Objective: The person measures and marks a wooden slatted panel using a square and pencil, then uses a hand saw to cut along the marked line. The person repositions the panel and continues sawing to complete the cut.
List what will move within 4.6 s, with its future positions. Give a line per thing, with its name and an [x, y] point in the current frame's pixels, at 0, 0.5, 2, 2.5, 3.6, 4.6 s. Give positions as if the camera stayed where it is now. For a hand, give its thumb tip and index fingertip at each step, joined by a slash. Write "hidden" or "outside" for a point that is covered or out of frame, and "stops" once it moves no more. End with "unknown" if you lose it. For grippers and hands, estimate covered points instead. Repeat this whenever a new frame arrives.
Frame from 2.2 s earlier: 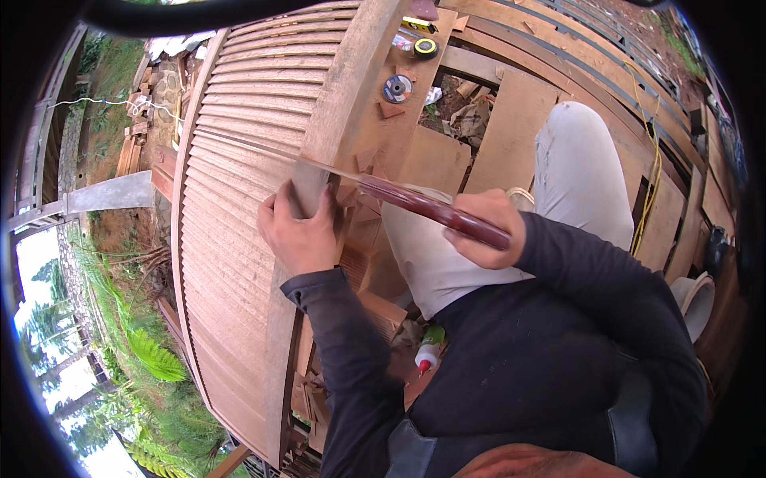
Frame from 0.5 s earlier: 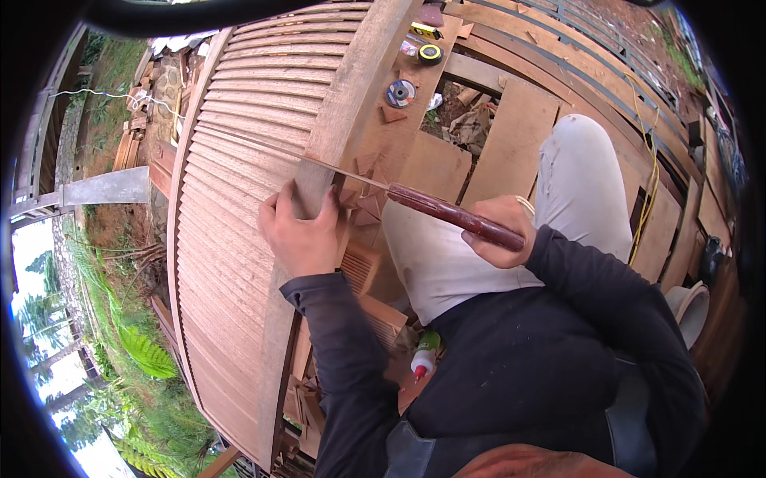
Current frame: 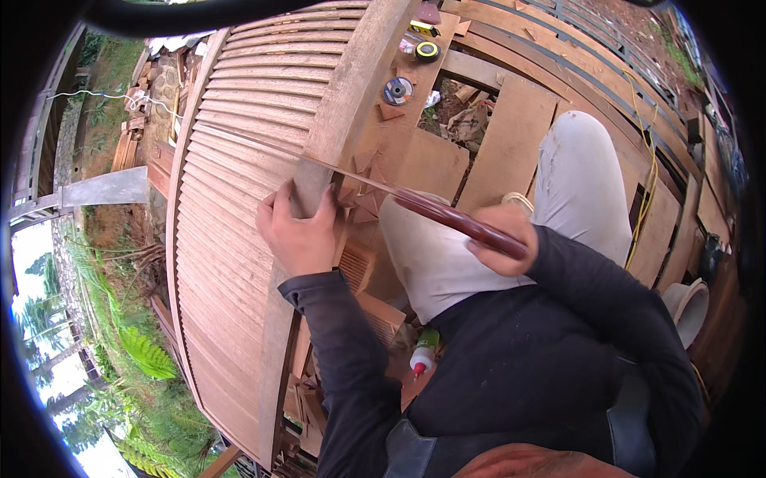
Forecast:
hand saw with red-brown wooden handle: [385, 189] [435, 214] [426, 202] [348, 168] [499, 99] [451, 27]
left hand: [326, 191]/[290, 182] [327, 193]/[289, 184] [333, 188]/[294, 177] [330, 189]/[292, 179] [380, 216]/[353, 182] [284, 215]/[247, 218]
right hand: [485, 251]/[485, 246] [515, 263]/[514, 261] [495, 253]/[497, 248] [459, 238]/[458, 232] [548, 191]/[548, 182] [514, 138]/[512, 124]

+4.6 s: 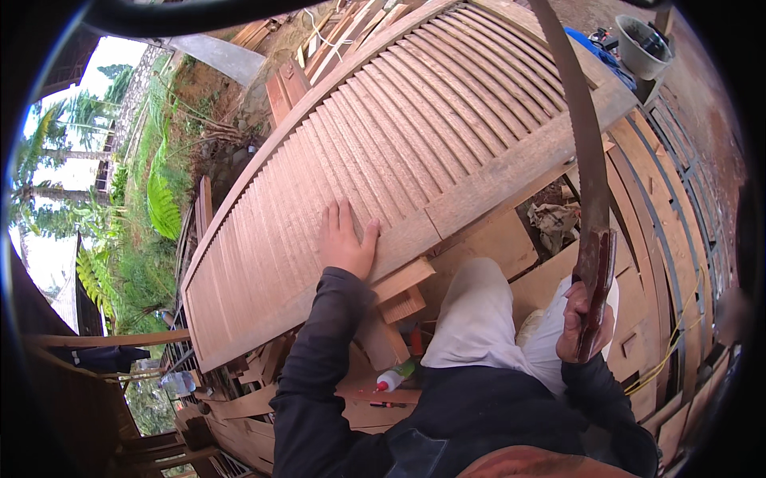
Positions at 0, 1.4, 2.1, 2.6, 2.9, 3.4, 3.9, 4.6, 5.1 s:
hand saw with red-brown wooden handle: [594, 197] [353, 97] [375, 111] [387, 116] [373, 99] [361, 101] [372, 111] [371, 113] [368, 106]
right hand: [565, 314]/[573, 299] [370, 140]/[381, 145] [395, 152]/[403, 155] [393, 156]/[401, 155] [368, 129]/[375, 128] [360, 129]/[366, 127] [375, 148]/[379, 144] [364, 153]/[367, 141] [364, 146]/[364, 136]

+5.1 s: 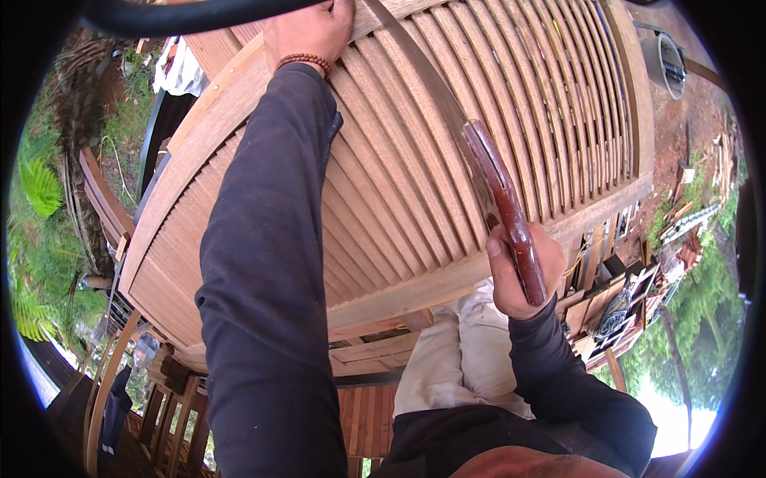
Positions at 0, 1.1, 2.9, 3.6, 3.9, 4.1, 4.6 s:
hand saw with red-brown wooden handle: [461, 125] [468, 136] [436, 98] [436, 96] [384, 14] [380, 9] [400, 33]
left hand: outside/[337, 3] outside/[339, 1] outside/[334, 20] outside/[335, 8] outside/[336, 8] [327, 8]/outside [253, 54]/[218, 55]
right hand: [491, 251]/[497, 245] [491, 243]/[497, 241] [470, 202]/[474, 194] [468, 197]/[471, 186] [425, 115]/[428, 109] [418, 96]/[424, 97] [430, 117]/[435, 114]

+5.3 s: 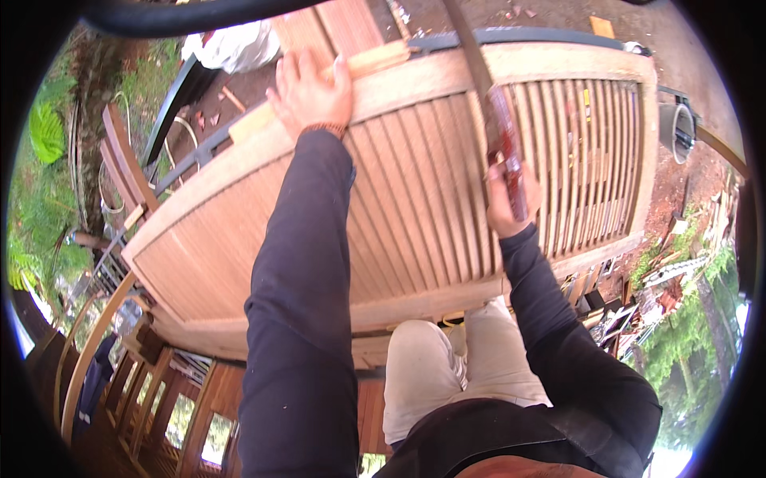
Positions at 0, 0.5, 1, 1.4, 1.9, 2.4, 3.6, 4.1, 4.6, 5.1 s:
hand saw with red-brown wooden handle: [490, 96] [488, 111] [496, 126] [491, 131] [494, 144] [510, 187] [500, 134] [518, 189] [520, 174] [506, 140]
left hand: [342, 61]/[303, 46] [341, 73]/[304, 53] [347, 82]/[310, 56] [342, 82]/[306, 57] [343, 81]/[308, 57] [345, 87]/[309, 58] [348, 88]/[312, 58] [347, 90]/[310, 61] [347, 92]/[310, 62] [348, 85]/[310, 55]
right hand: [493, 169]/[496, 168] [493, 186]/[495, 182] [496, 200]/[496, 194] [494, 212]/[494, 207] [502, 223]/[502, 219] [515, 260]/[515, 249] [515, 227]/[514, 222] [523, 277]/[525, 262] [534, 268]/[536, 265] [526, 227]/[525, 224]

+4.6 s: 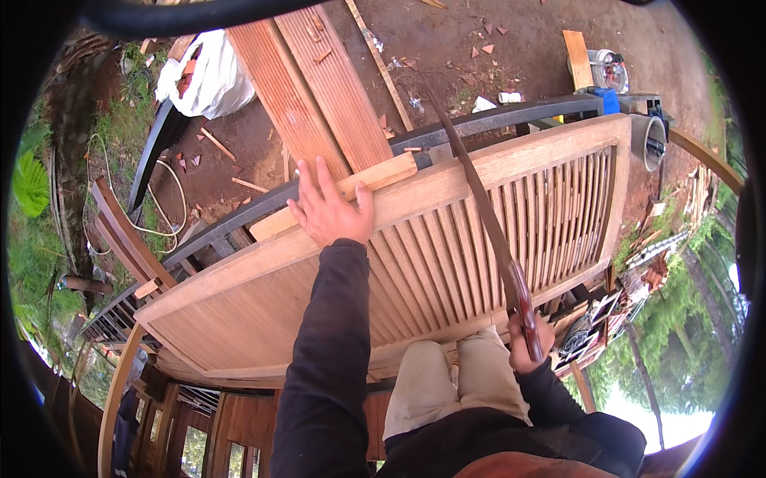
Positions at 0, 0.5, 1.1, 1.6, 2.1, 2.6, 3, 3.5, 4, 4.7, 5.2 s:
hand saw with red-brown wooden handle: [503, 253] [493, 226] [472, 165] [470, 161] [483, 225] [484, 258] [464, 206] [468, 199] [469, 195] [476, 286] [476, 289]
left hand: [357, 188]/[319, 160] [357, 182]/[319, 153] [358, 182]/[320, 153] [356, 180]/[319, 153] [344, 171]/[309, 151] [335, 166]/[302, 147] [331, 164]/[300, 145] [331, 164]/[300, 144] [324, 165]/[294, 147] stops
right hand: [512, 326]/[513, 323] [507, 297]/[506, 295] [494, 252]/[493, 248] [489, 239]/[489, 236] [490, 288]/[493, 289] [492, 320]/[494, 317] [473, 282]/[479, 281] [471, 280]/[478, 277] [470, 276]/[474, 266] [490, 344]/[494, 341] [489, 341]/[493, 346]

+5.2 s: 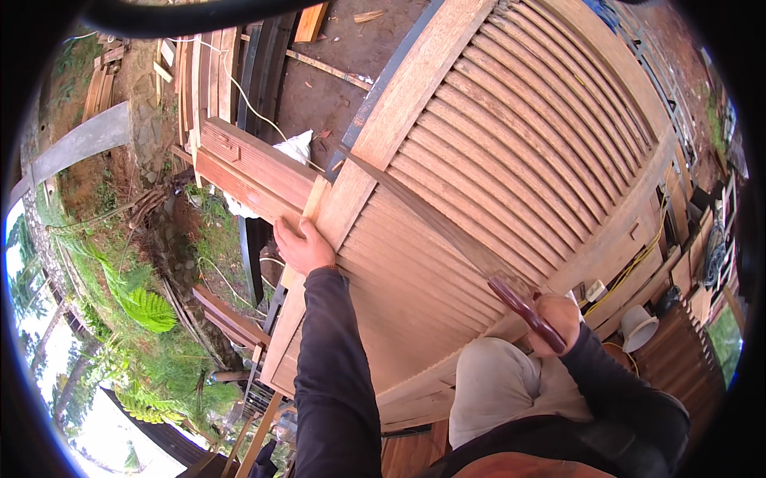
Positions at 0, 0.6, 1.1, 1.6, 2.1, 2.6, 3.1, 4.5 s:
hand saw with red-brown wooden handle: [481, 258] [402, 191] [421, 192] [473, 190] [460, 189] [491, 242] [465, 233] [460, 238]
left hand: [302, 219]/[278, 219] [303, 215]/[278, 214] [311, 214]/[282, 214] [326, 213]/[292, 212] [325, 214]/[291, 212] [312, 215]/[285, 214] [309, 215]/[283, 215] [306, 217]/[280, 218]
right hand: [530, 317]/[536, 323] [466, 260]/[468, 255] [479, 259]/[479, 256] [503, 254]/[502, 250] [497, 254]/[496, 253] [535, 304]/[533, 302] [520, 297]/[514, 292] [512, 302]/[517, 302]

